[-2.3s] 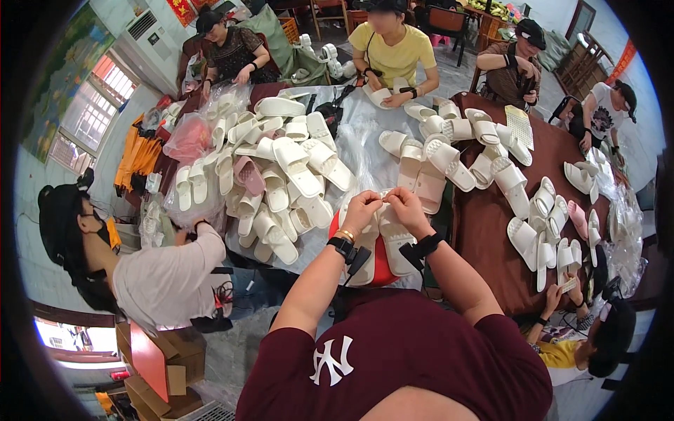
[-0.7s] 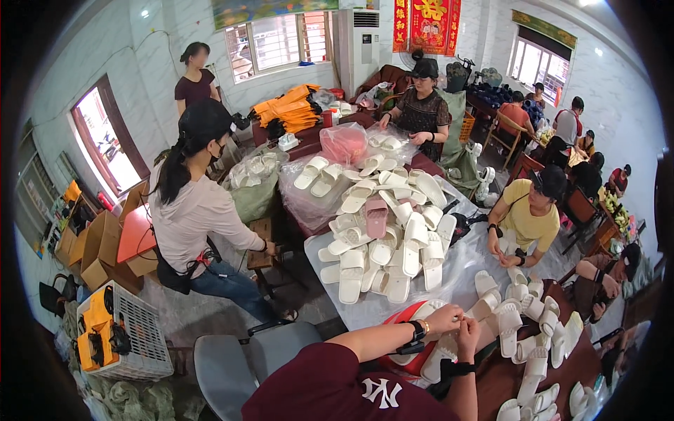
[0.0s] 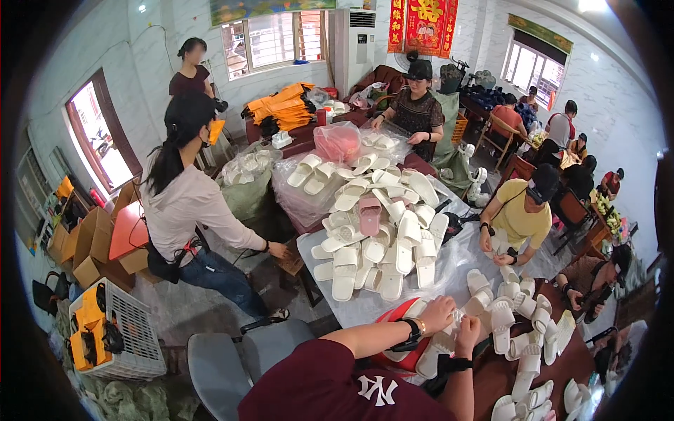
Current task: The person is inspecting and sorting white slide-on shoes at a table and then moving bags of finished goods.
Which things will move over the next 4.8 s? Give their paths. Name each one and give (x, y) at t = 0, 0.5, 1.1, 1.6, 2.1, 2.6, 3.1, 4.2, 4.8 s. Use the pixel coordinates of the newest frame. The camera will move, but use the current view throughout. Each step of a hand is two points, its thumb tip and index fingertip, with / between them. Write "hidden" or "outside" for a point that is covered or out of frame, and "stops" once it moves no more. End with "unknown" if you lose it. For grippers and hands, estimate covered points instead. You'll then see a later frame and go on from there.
pair of white slides in a clear bag: (433, 334) (427, 330) (432, 257) (434, 226) hidden hidden hidden hidden hidden
left hand: (453, 314)/(450, 310) (428, 344)/(420, 336) (422, 251)/(420, 249) (462, 341)/(468, 333) (464, 420)/(465, 417) outside (457, 413)/outside outside outside
right hand: (466, 320)/(465, 319) (452, 342)/(455, 337) (453, 345)/(452, 340) (481, 348)/(477, 349) (481, 385)/(480, 382) (482, 406)/(478, 403) (474, 408)/(471, 405) outside/(451, 420) outside

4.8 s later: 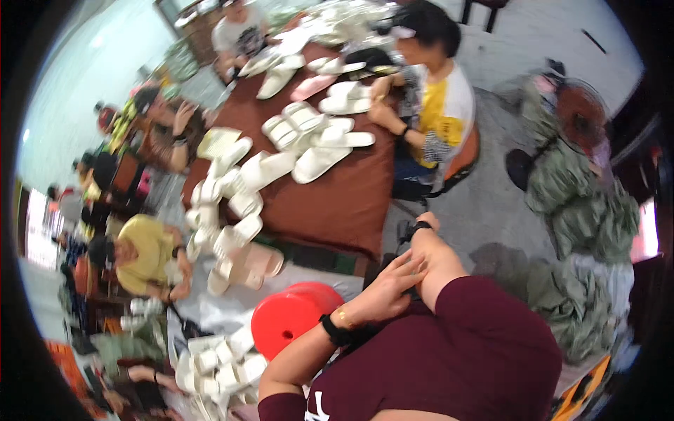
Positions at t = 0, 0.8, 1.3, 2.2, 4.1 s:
left hand: (405, 296)/(431, 270) (500, 242)/(524, 239) (507, 270)/(511, 272) (559, 231)/(556, 232) (553, 196)/(548, 198)
right hand: (423, 216)/(423, 220) (492, 239)/(488, 240) (488, 281)/(484, 281) (517, 281)/(517, 283) (549, 306)/(549, 314)

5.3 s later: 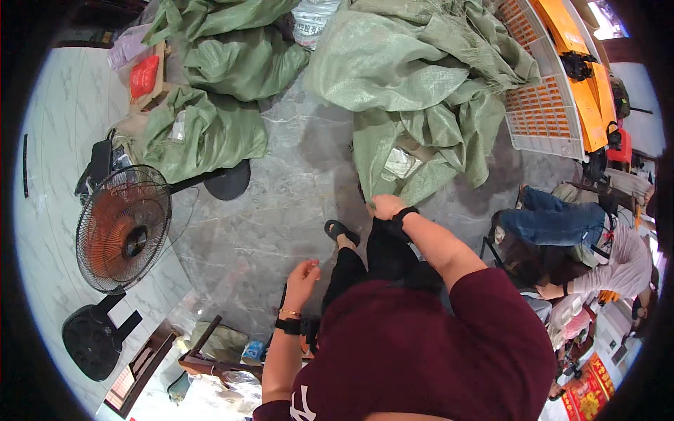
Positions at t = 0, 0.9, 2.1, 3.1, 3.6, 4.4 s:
green woven sack of bagged light shoes: (416, 156) (418, 148) outside outside outside hidden
large green woven sack of dark clogs: (226, 15) (226, 15) (226, 15) (226, 15) outside outside
left hand: (316, 269)/(316, 264) (303, 248)/(304, 241) (223, 136)/(226, 136) (210, 90)/(213, 92) (188, 52)/(190, 55) (145, 29)/(148, 24)
right hand: (378, 209)/(377, 204) (395, 189)/(396, 184) (391, 48)/(395, 46) outside (246, 13)/(250, 12) outside

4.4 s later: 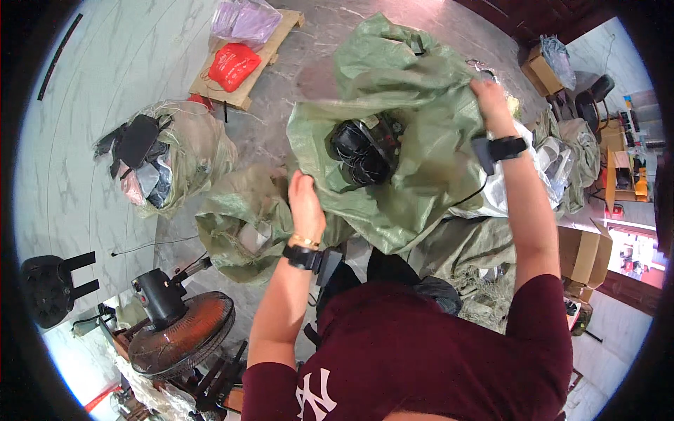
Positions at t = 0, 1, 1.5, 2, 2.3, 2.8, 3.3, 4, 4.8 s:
large green woven sack of dark clogs: (388, 168) (423, 170) (442, 172) (435, 167) (424, 155) (427, 149) (416, 151) (423, 150) (425, 155)
left hand: (309, 177)/(315, 169) (355, 204)/(353, 200) (375, 206)/(367, 206) (396, 219)/(386, 214) (435, 243)/(423, 235) (335, 219)/(325, 213) (342, 252)/(338, 250) (354, 338)/(351, 331) (280, 367)/(282, 362)
right hand: (472, 83)/(469, 87) (475, 131)/(472, 124) (472, 216)/(477, 206) (438, 174)/(439, 166) (378, 206)/(369, 186) (493, 130)/(480, 125) (447, 135)/(443, 127) (432, 167)/(439, 156) (362, 234)/(364, 230)

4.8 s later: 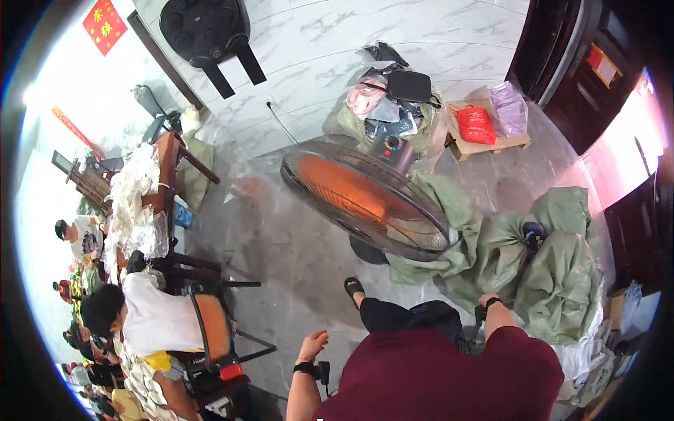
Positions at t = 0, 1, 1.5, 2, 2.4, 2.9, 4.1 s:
left hand: (326, 336)/(327, 334) (249, 276)/(251, 277) (228, 264)/(229, 267) (224, 239)/(226, 242) (226, 214)/(228, 217) (223, 208)/(225, 211) (205, 222)/(208, 228)
right hand: (481, 305)/(482, 304) (378, 314)/(385, 316) (341, 301)/(347, 305) (326, 280)/(328, 287) (317, 268)/(318, 276) (313, 259)/(313, 267) (275, 144)/(278, 149)

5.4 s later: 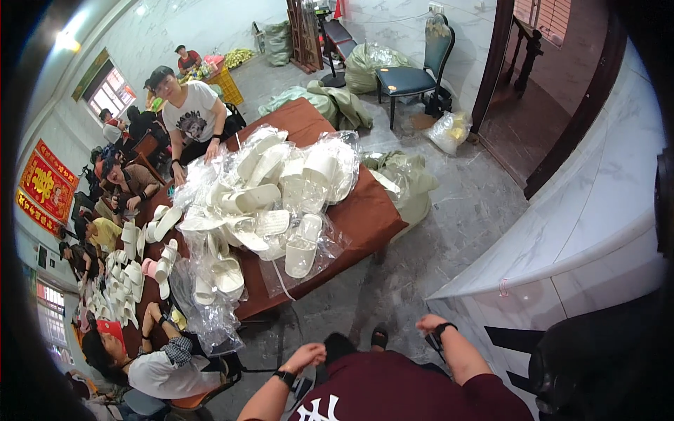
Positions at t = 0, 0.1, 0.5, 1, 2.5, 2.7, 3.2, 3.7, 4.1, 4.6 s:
left hand: (324, 351)/(327, 351) (334, 337)/(336, 335) (352, 295)/(354, 293) (353, 227)/(354, 226) (431, 179)/(433, 184) (430, 174)/(430, 178) (413, 136)/(411, 143) (404, 129)/(404, 136) (389, 122)/(390, 128) (335, 102)/(333, 107)
right hand: (415, 326)/(419, 328) (415, 313)/(417, 315) (434, 258)/(434, 260) (479, 257)/(480, 260) (508, 137)/(507, 139) (495, 128)/(495, 130) (493, 129)/(494, 131) (455, 93)/(456, 93) (414, 80)/(414, 81) (406, 85)/(406, 85)

